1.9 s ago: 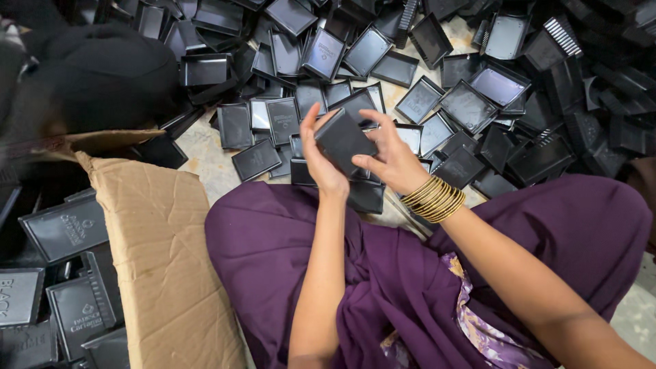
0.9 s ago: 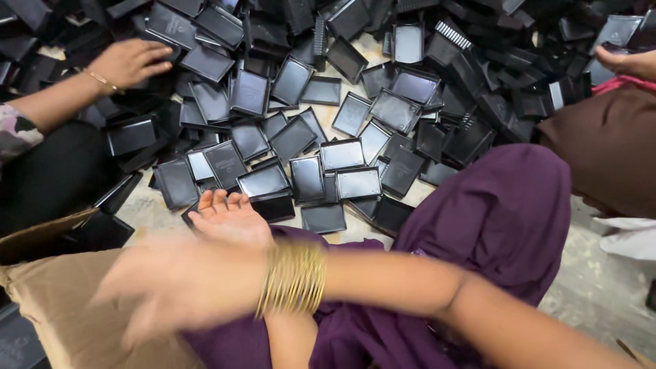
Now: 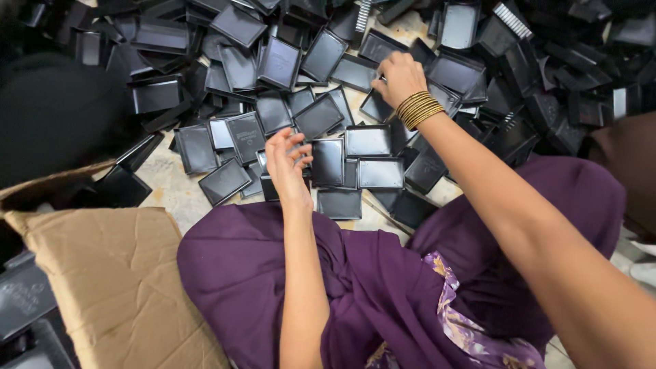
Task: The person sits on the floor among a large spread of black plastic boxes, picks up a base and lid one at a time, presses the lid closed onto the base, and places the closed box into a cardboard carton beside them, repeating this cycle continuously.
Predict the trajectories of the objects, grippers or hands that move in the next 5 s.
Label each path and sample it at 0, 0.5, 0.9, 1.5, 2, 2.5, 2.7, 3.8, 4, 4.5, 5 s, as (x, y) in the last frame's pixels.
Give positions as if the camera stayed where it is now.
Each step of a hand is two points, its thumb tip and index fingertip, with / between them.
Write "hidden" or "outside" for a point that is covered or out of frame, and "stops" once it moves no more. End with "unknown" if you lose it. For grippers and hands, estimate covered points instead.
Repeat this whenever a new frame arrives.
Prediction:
black plastic box base: (381, 46) (379, 32) (263, 162) (276, 162) (294, 157) (286, 158) (294, 157) (268, 164) (261, 165) (282, 161) (290, 149)
black plastic box lid: (368, 140) (368, 140) (368, 140) (353, 137) (316, 133) (309, 141) (307, 144) (327, 128) (325, 158) (325, 158) hidden
black plastic box lid: hidden (337, 105) (337, 105) (337, 105) (337, 105) (337, 105) (337, 105) (337, 105) (337, 105) (342, 102) (318, 157)
left hand: (279, 138)/(287, 129) (284, 131)/(284, 120) (225, 152)/(238, 127) (238, 150)/(256, 123) (262, 143)/(275, 116) (259, 146)/(269, 117) (269, 143)/(280, 115) (230, 159)/(242, 129) (223, 168)/(237, 137) (246, 148)/(267, 126) (309, 137)/(290, 122)
right hand: (368, 79)/(373, 65) (374, 59)/(380, 50) (348, 160)/(319, 153) (362, 147)/(366, 113) (330, 158)/(329, 114) (316, 171)/(315, 125) (314, 174)/(311, 128) (335, 161)/(336, 124) (352, 119)/(354, 103) (344, 114)/(350, 106) (324, 177)/(329, 145)

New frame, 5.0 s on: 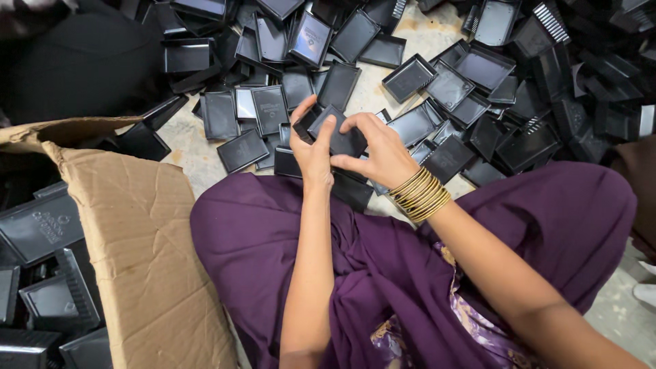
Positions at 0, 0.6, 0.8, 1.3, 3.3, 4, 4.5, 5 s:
black plastic box base: (313, 123) (325, 138) (328, 134) (318, 156) hidden hidden hidden hidden
black plastic box lid: (340, 133) (333, 130) (337, 128) (317, 148) hidden hidden hidden hidden
black ribbed box base: hidden hidden hidden hidden hidden (363, 127) (354, 142) (342, 152)
left hand: (331, 116)/(314, 99) (300, 116)/(315, 95) (301, 117)/(315, 94) (261, 129)/(283, 147) (291, 124)/(298, 124) (355, 120)/(343, 100) (330, 119)/(324, 104) (336, 119)/(333, 106)
right hand: (341, 157)/(350, 126) (336, 159)/(338, 106) (332, 164)/(339, 100) (332, 166)/(336, 138) (447, 41)/(459, 25) (386, 141)/(389, 133) (375, 133)/(377, 133) (378, 117)/(382, 107)

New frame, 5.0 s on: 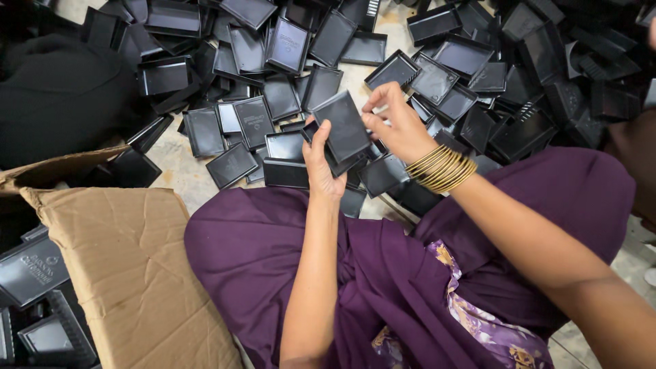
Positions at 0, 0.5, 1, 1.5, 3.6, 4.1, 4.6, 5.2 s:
black ribbed box base: (334, 156) (328, 140) (315, 146) (315, 138) hidden hidden hidden hidden
black plastic box lid: (341, 125) (347, 122) (331, 124) (328, 128) hidden hidden hidden hidden
black plastic box base: hidden hidden hidden hidden hidden (348, 98) (322, 130) (326, 110)
black plastic box lid: hidden hidden hidden hidden hidden (383, 126) (365, 137) (348, 135)
left hand: (324, 123)/(320, 108) (300, 122)/(316, 96) (276, 128)/(294, 96) (284, 127)/(294, 97) (242, 144)/(254, 138) (343, 119)/(316, 98) (301, 126)/(304, 103) (303, 126)/(303, 103)
right hand: (367, 116)/(371, 105) (352, 147)/(354, 127) (340, 146)/(354, 132) (332, 159)/(330, 102) unknown

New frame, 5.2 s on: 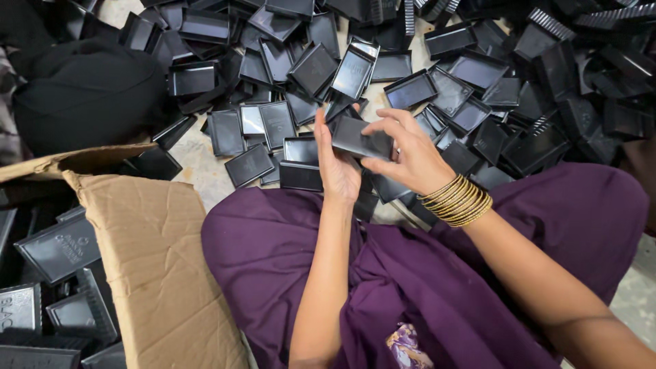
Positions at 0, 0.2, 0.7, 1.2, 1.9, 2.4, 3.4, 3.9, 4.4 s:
black plastic box base: (341, 115) (338, 127) (347, 137) (346, 165) (293, 149) hidden hidden hidden hidden
black plastic box lid: (362, 138) (364, 148) (357, 140) (347, 155) (288, 143) hidden hidden hidden hidden
black plastic box half: hidden hidden hidden hidden hidden hidden (325, 75) (355, 95) (355, 95)
left hand: (319, 129)/(320, 108) (313, 129)/(326, 104) (319, 130)/(328, 102) (314, 126)/(321, 135) (247, 149)/(268, 123) (273, 143)/(285, 130) (275, 137)/(286, 134) (322, 128)/(330, 132) (316, 127)/(325, 130)
right hand: (368, 166)/(369, 133) (372, 173)/(374, 135) (355, 174)/(361, 121) (357, 183)/(356, 134) (306, 163)/(304, 140) outside (338, 93)/(324, 61) (463, 68)/(469, 50) unknown

